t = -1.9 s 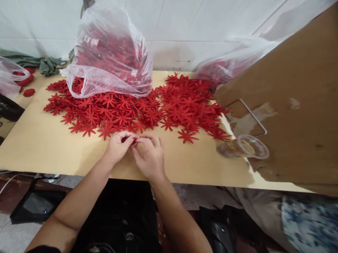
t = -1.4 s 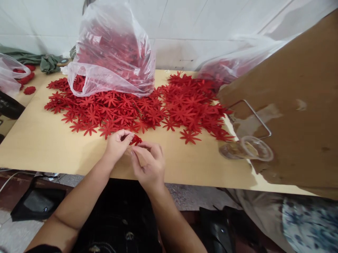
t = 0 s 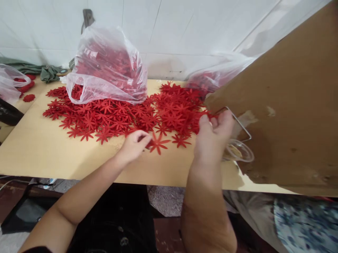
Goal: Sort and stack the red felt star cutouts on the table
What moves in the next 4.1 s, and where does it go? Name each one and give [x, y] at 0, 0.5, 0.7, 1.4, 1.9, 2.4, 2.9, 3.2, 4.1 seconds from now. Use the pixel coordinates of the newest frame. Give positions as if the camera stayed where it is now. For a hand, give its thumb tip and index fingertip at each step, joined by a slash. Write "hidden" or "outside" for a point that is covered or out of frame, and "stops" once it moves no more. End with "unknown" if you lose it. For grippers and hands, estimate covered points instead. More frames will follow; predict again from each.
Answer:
red felt star cutout: [158, 143] [167, 139] hidden hidden hidden hidden hidden hidden hidden
small stack of red felt stars: hidden hidden hidden hidden hidden [142, 124] [135, 136] [129, 146] hidden
left hand: [151, 137]/[151, 139] [166, 131]/[175, 122] [149, 132]/[158, 128] [126, 136]/[132, 134] [125, 134]/[130, 133] [124, 126]/[134, 128] [127, 127]/[135, 129] [135, 137]/[137, 129] [118, 122]/[135, 118]
right hand: [196, 121]/[219, 106] [163, 140]/[167, 131] [162, 134]/[164, 127] [150, 125]/[153, 118] [156, 113]/[155, 120] [143, 121]/[143, 121] [143, 129]/[143, 129] [169, 113]/[188, 101] [129, 124]/[126, 111]

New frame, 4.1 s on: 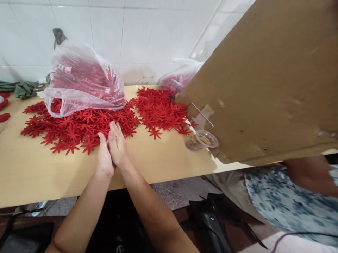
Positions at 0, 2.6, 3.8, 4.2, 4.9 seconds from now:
small stack of red felt stars: hidden [119, 144] [109, 147] [119, 146] [122, 144]
left hand: [100, 133]/[116, 127] [117, 136]/[119, 131] [111, 135]/[110, 136] [116, 137]/[115, 135] [124, 141]/[122, 138]

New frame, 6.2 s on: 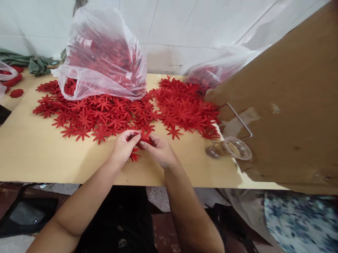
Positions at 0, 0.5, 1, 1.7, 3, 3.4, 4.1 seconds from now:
small stack of red felt stars: [135, 153] [135, 155] [134, 160] [135, 163] [134, 167] [135, 166] [132, 161]
red felt star cutout: [145, 136] [145, 135] [146, 134] [168, 126] hidden hidden hidden
small bunch of red felt stars: hidden hidden hidden [145, 138] [149, 140] [154, 141] [146, 140]
left hand: [141, 135]/[141, 134] [141, 136]/[141, 134] [144, 139]/[143, 133] [146, 142]/[146, 140] [148, 145]/[145, 145] [148, 143]/[143, 135] [145, 138]/[143, 141]
right hand: [139, 145]/[138, 138] [144, 137]/[145, 140] [145, 138]/[146, 137] [168, 126]/[167, 133] [149, 139]/[151, 144] [155, 134]/[156, 145] [143, 145]/[142, 142]

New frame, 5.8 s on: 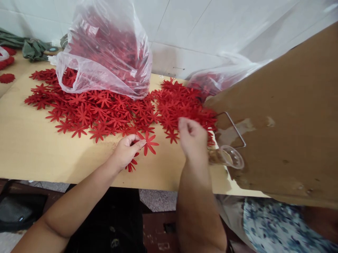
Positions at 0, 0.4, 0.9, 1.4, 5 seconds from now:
small stack of red felt stars: [132, 164] [133, 166] [133, 166] [132, 168] [98, 173]
small bunch of red felt stars: [148, 143] [149, 142] [163, 137] [157, 139] [176, 130]
left hand: [148, 141]/[141, 146] [141, 138]/[141, 145] [143, 141]/[144, 142] [148, 145]/[146, 141] [103, 152]/[107, 143]

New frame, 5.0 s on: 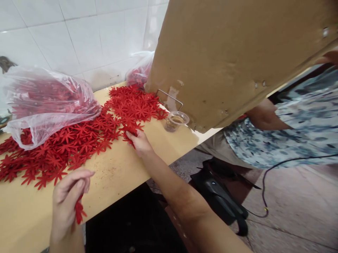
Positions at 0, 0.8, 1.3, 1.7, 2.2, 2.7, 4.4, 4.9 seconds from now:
small stack of red felt stars: [79, 209] [79, 187] [80, 187] [81, 187] [83, 188] [83, 188] [107, 151] [97, 152]
small bunch of red felt stars: [131, 131] [131, 109] hidden hidden hidden hidden hidden hidden
left hand: [76, 188]/[77, 177] [79, 164]/[79, 165] [81, 165]/[81, 165] [82, 165]/[83, 165] [85, 165]/[86, 165] [86, 165]/[87, 166] [89, 138]/[103, 126] [87, 144]/[97, 129]
right hand: [123, 131]/[127, 131] [130, 116]/[134, 109] [135, 104]/[138, 105] [140, 102]/[140, 104] [137, 108]/[140, 102] [142, 104]/[145, 104] unknown

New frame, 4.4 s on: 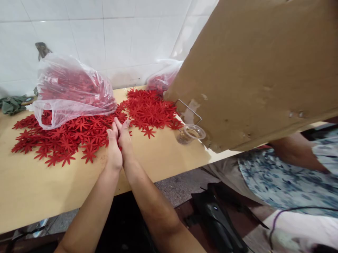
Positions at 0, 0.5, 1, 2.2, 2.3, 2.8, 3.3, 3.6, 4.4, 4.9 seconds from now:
small stack of red felt stars: [119, 144] [110, 142] hidden [114, 148] [113, 151] [113, 149] [112, 148] [115, 150] stops
red felt star cutout: hidden hidden hidden hidden hidden hidden [113, 143] [119, 142] [124, 142] [126, 143]
left hand: [106, 128]/[120, 120] [102, 133]/[114, 121] [108, 131]/[113, 122] [109, 139]/[112, 138] [111, 141]/[114, 140] [112, 141]/[116, 143] [114, 147]/[115, 147] [118, 150]/[118, 149] [113, 148]/[112, 149] [113, 149]/[112, 150]

